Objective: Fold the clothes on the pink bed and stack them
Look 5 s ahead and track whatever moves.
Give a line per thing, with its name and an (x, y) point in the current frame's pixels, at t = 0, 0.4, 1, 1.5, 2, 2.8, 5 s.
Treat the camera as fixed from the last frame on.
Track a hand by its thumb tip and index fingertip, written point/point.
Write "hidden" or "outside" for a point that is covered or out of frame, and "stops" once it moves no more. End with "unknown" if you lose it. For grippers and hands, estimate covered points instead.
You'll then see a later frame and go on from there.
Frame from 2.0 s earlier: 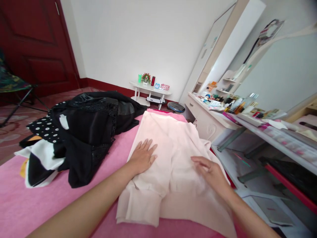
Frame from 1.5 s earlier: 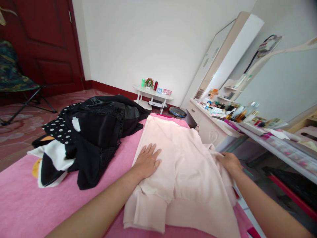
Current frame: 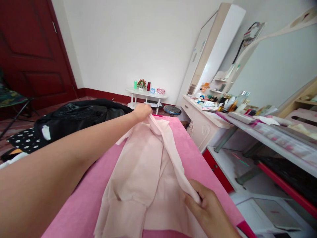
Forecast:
pale pink printed sweatshirt: (151, 167) (146, 163) (146, 159) (147, 157) (150, 163) (146, 166) (150, 160)
left hand: (147, 112)/(148, 115) (135, 117)/(135, 121) (148, 121)/(148, 119) (147, 121)/(148, 122) (154, 173)/(155, 155) (147, 172)/(151, 161) (135, 180)/(147, 180)
right hand: (182, 193)/(178, 190) (144, 214)/(143, 204) (148, 158)/(151, 147) (149, 158)/(151, 147) (163, 152)/(159, 148) (170, 211)/(169, 188) unknown

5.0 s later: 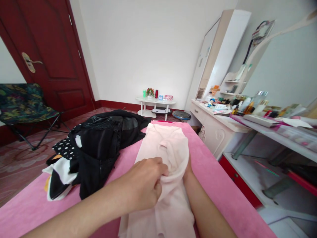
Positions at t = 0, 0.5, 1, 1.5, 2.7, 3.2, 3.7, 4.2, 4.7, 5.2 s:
pale pink printed sweatshirt: (166, 165) (165, 169) (167, 162) (164, 160) (161, 166) (158, 168) (155, 173) (158, 169) (161, 169) (165, 160)
left hand: (155, 184)/(165, 185) (172, 166)/(173, 163) (172, 152)/(172, 146) (171, 152)/(172, 145) (156, 145)/(155, 139) (155, 170)/(159, 157) (146, 237)/(154, 229) (128, 186)/(147, 176) (156, 153)/(154, 141) (156, 150)/(156, 145)

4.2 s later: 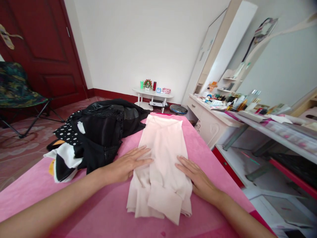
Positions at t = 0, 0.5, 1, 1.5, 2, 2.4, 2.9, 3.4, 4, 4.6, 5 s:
pale pink printed sweatshirt: (162, 155) (163, 156) (165, 149) (163, 149) (161, 152) (160, 158) (161, 157) (167, 139) (163, 145) (163, 142) (165, 138)
left hand: (134, 169)/(152, 161) (159, 142)/(156, 131) (157, 140)/(157, 135) (153, 139)/(153, 131) (151, 139)/(153, 136) (140, 156)/(150, 149) (142, 182)/(152, 181) (152, 130)/(150, 123) (151, 129)/(147, 128) (147, 129)/(146, 128) (150, 120)/(143, 116)
right hand: (185, 179)/(176, 166) (186, 173)/(173, 165) (177, 129)/(175, 122) (161, 122)/(161, 119) (157, 136)/(157, 128) (189, 168)/(177, 159) (173, 183)/(167, 173) unknown

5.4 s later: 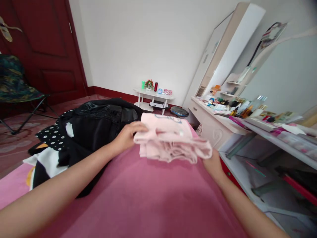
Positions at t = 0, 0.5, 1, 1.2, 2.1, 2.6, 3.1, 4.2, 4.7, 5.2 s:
pale pink printed sweatshirt: (169, 136) (166, 157) (160, 157) (160, 157) (160, 157) (160, 157) (158, 156) (164, 157) (169, 152) (171, 154)
left hand: (146, 139)/(150, 136) (163, 146)/(165, 136) (161, 151)/(163, 145) (162, 140)/(159, 132) (154, 138)/(150, 132) (144, 150)/(140, 141) (141, 154)/(131, 145) (152, 159)/(155, 144) (167, 163)/(176, 163) (156, 150)/(155, 142)
right hand: (197, 151)/(194, 144) (179, 140)/(176, 130) (163, 153)/(163, 145) (163, 155)/(163, 146) (166, 140)/(170, 135) (174, 152)/(180, 147) (177, 154)/(186, 150) (176, 154)/(182, 146) (172, 153)/(172, 152) (173, 153)/(174, 154)

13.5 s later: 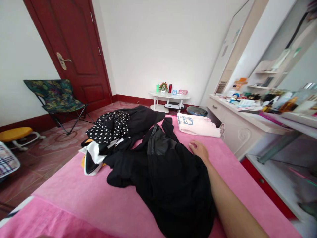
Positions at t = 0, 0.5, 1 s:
black top with sheer lace panel: (166, 171) (166, 171) (166, 182)
right hand: (190, 144)/(190, 143) (187, 149)/(187, 146) (176, 174)/(175, 176)

